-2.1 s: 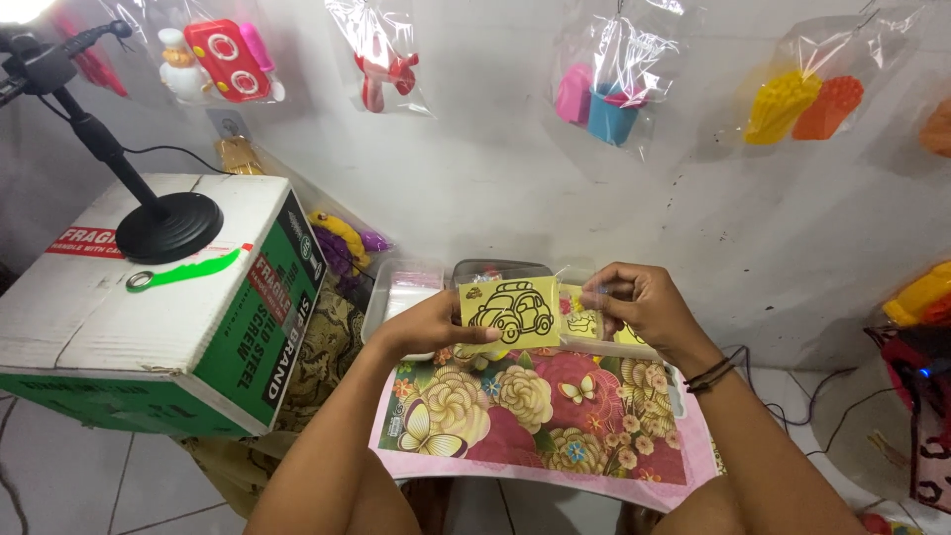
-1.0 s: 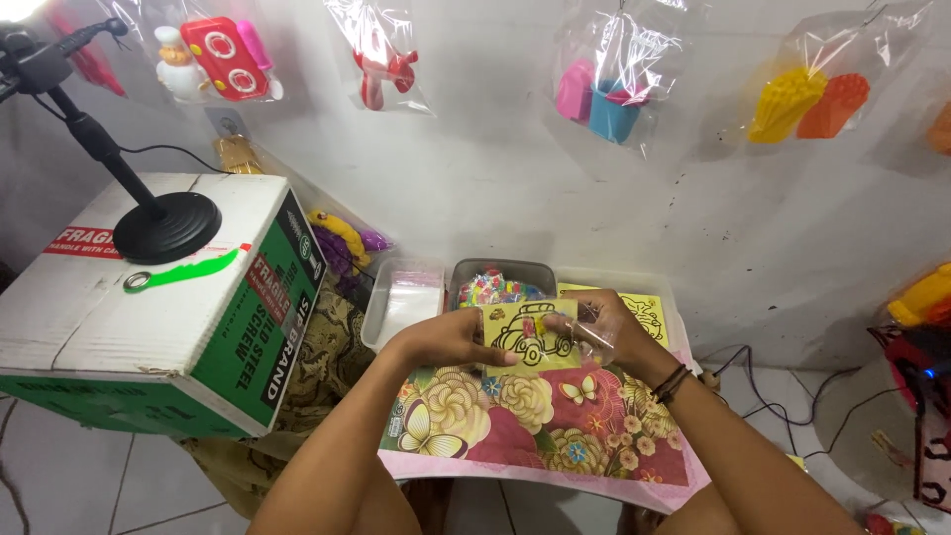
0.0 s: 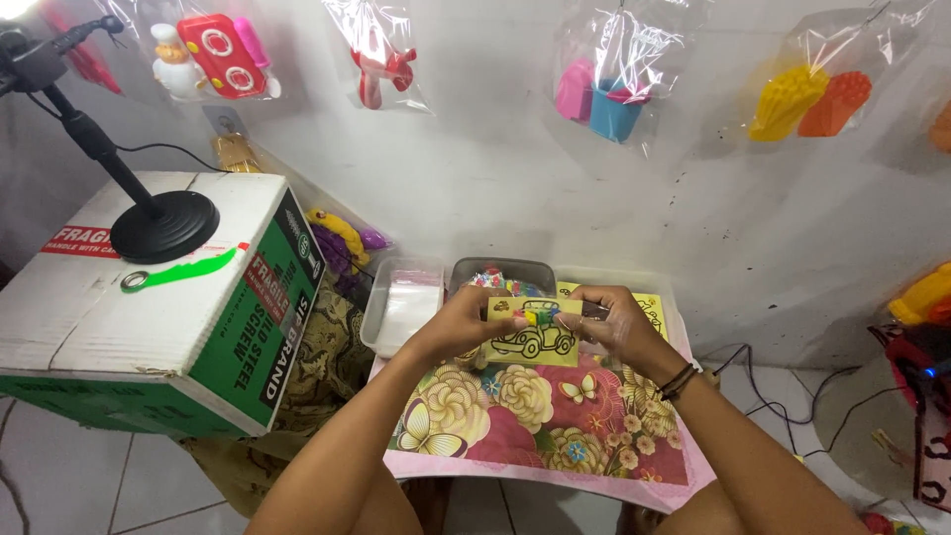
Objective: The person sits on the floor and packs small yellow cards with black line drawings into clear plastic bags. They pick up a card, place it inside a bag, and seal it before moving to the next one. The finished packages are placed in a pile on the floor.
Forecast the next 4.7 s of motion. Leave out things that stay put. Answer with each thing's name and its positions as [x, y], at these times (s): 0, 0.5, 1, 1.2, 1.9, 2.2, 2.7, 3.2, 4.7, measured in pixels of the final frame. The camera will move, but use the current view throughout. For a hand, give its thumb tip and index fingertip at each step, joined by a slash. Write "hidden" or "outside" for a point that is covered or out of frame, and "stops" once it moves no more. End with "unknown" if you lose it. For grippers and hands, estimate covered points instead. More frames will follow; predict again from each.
yellow car card in clear bag with colored packets: [533, 331] [530, 335] [538, 341] [537, 341] [525, 338] [517, 334] [527, 321] [516, 320] [552, 302]
left hand: [523, 328]/[519, 324] [522, 331]/[521, 323] [523, 342]/[527, 328] [522, 341]/[526, 328] [510, 334]/[517, 318] [505, 328]/[511, 316] [510, 313]/[513, 302] [502, 313]/[503, 305] [544, 319]/[538, 306]
right hand: [556, 318]/[563, 323] [556, 325]/[568, 327] [551, 328]/[557, 327] [549, 329]/[557, 331] [540, 325]/[540, 330] [547, 321]/[551, 325] [577, 291]/[579, 294] [608, 275]/[591, 309] [585, 308]/[586, 308]

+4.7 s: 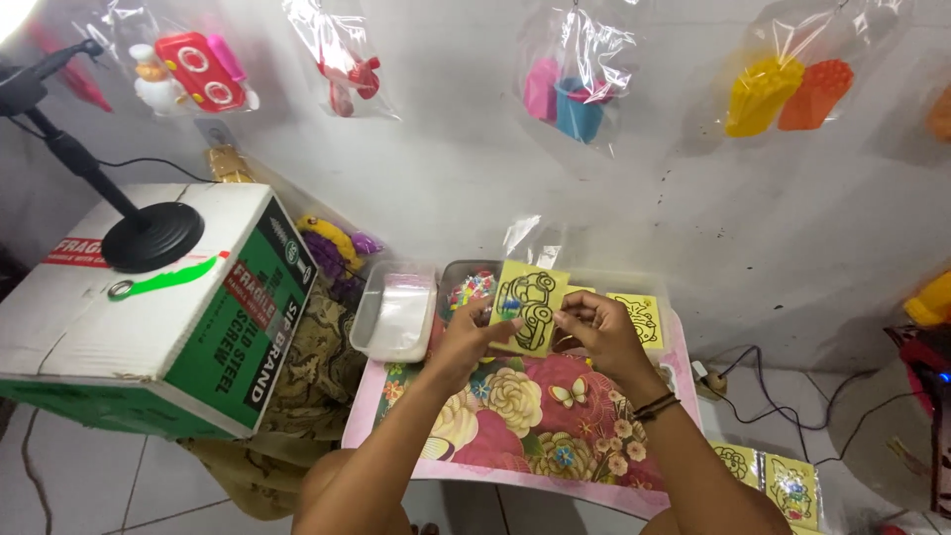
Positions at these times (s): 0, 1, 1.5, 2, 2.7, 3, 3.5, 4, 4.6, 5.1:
yellow car card in clear bag with colored packets: [528, 308] [521, 320] stops
left hand: [519, 325]/[515, 311] [534, 331]/[520, 310] [529, 337]/[518, 306] [528, 333]/[518, 305] [530, 337]/[520, 307] [529, 340]/[523, 312] [522, 352]/[514, 302] [529, 355]/[514, 302] [523, 336]/[518, 307] [526, 335]/[517, 306]
right hand: [560, 313]/[562, 313] [559, 334]/[549, 324] [549, 340]/[550, 315] [548, 333]/[550, 309] [541, 334]/[548, 320] [543, 330]/[550, 305] [550, 326]/[554, 307] [541, 328]/[553, 299] stops

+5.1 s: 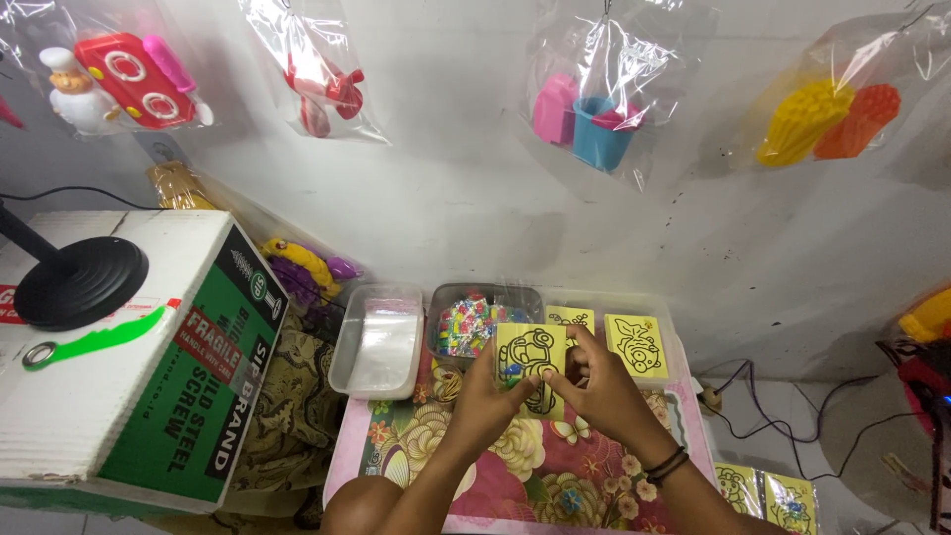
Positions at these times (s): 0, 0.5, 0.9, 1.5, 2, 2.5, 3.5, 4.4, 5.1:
left hand: [537, 381]/[524, 344] [529, 375]/[516, 339] [518, 367]/[516, 343] [521, 370]/[515, 350] [518, 369]/[516, 344] [525, 374]/[503, 336] [532, 389]/[503, 326] [532, 384]/[507, 329] [537, 375]/[506, 327]
right hand: [548, 377]/[558, 334] [553, 373]/[566, 329] [561, 362]/[563, 366] [565, 363]/[564, 364] [570, 362]/[569, 364] [570, 361]/[569, 361] [570, 366]/[582, 290] [564, 388]/[561, 302] [556, 397]/[546, 313]

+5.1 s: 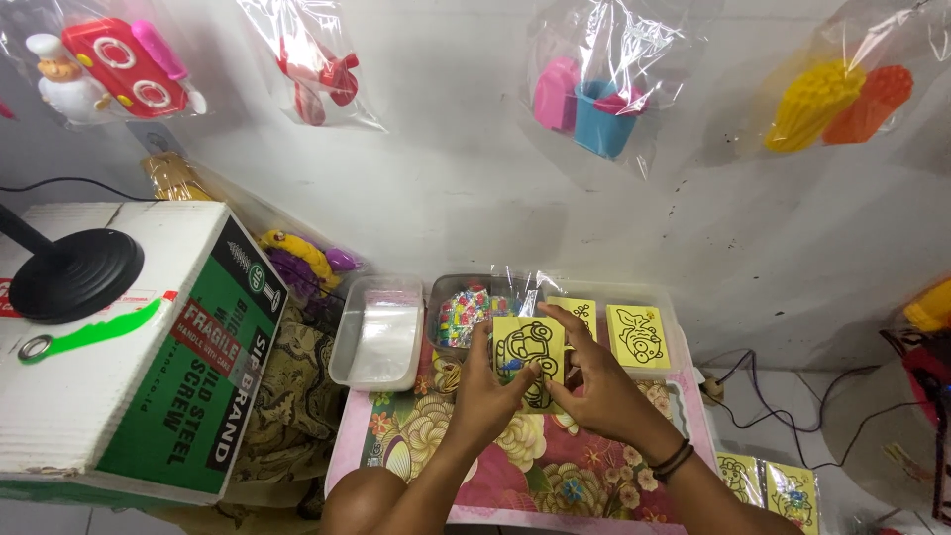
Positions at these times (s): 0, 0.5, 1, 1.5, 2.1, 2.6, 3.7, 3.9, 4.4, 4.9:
yellow car card in clear bag with colored packets: [529, 363] [533, 363] [539, 358] [540, 359] [538, 366] [536, 366] [534, 368] [532, 371] [538, 378] [546, 373]
left hand: [535, 368]/[504, 320] [537, 368]/[502, 319] [519, 361]/[498, 313] [508, 354]/[491, 311] [496, 341]/[502, 317] [495, 341]/[503, 324] [492, 344]/[499, 339] [492, 344]/[497, 340] [496, 343]/[502, 342] [516, 360]/[520, 362]
right hand: [554, 390]/[545, 305] [561, 374]/[556, 295] [565, 364]/[563, 292] [565, 366]/[556, 300] [568, 370]/[551, 314] [567, 371]/[556, 325] [569, 367]/[563, 347] [571, 359]/[563, 359] [575, 356]/[568, 359] [581, 346]/[578, 351]

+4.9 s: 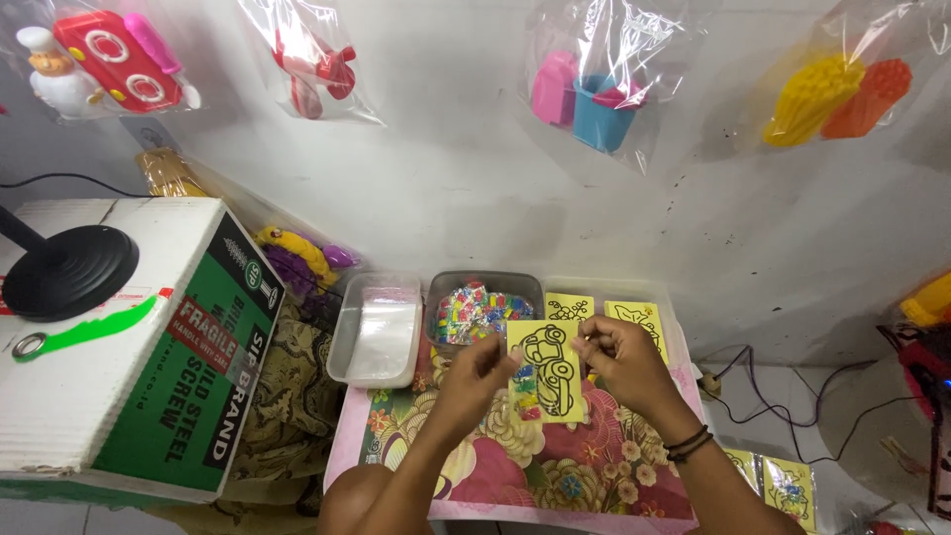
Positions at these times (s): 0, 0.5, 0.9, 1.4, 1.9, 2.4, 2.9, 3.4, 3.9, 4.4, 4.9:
yellow car card in clear bag with colored packets: [545, 370] [540, 369] [533, 371] [541, 368] [536, 372] [535, 372] [543, 374] [544, 384] [556, 391] [548, 380] [537, 365]
left hand: [516, 357]/[519, 359] [533, 379]/[527, 350] [540, 371]/[527, 347] [498, 338]/[500, 333] [499, 341]/[486, 318] [498, 341]/[487, 327] [502, 344]/[507, 342] [499, 340]/[504, 334] [516, 363]/[515, 365] [511, 359]/[505, 366] [503, 350]/[498, 363]
right hand: [581, 343]/[577, 348] [575, 345]/[576, 353] [569, 352]/[571, 359] [582, 343]/[578, 350] [578, 345]/[570, 347] [571, 340]/[565, 318] [580, 339]/[572, 345] [580, 341]/[571, 346] [585, 337]/[575, 343] [584, 336]/[574, 339] [569, 362]/[563, 358]

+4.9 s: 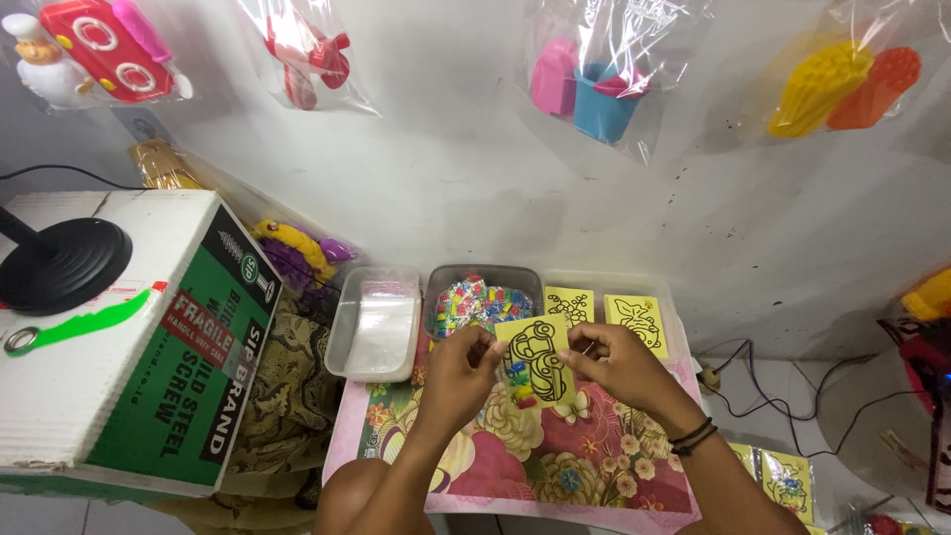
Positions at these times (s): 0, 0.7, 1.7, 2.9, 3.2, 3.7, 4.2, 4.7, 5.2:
yellow car card in clear bag with colored packets: [535, 361] [536, 352] [526, 349] [538, 344] [538, 345] [533, 346] [530, 345] [534, 343] [584, 314]
left hand: [501, 346]/[496, 359] [508, 341]/[496, 348] [531, 349]/[489, 343] [513, 358]/[499, 339] [504, 344]/[502, 344] [497, 342]/[495, 350] [491, 342]/[491, 350] [495, 343]/[496, 353] [511, 384]/[509, 376]
right hand: [568, 357]/[562, 354] [567, 350]/[572, 357] [558, 349]/[561, 359] [570, 338]/[576, 351] [570, 338]/[577, 351] [565, 343]/[571, 354] [566, 342]/[563, 352] [575, 335]/[565, 345] [618, 313]/[610, 319]

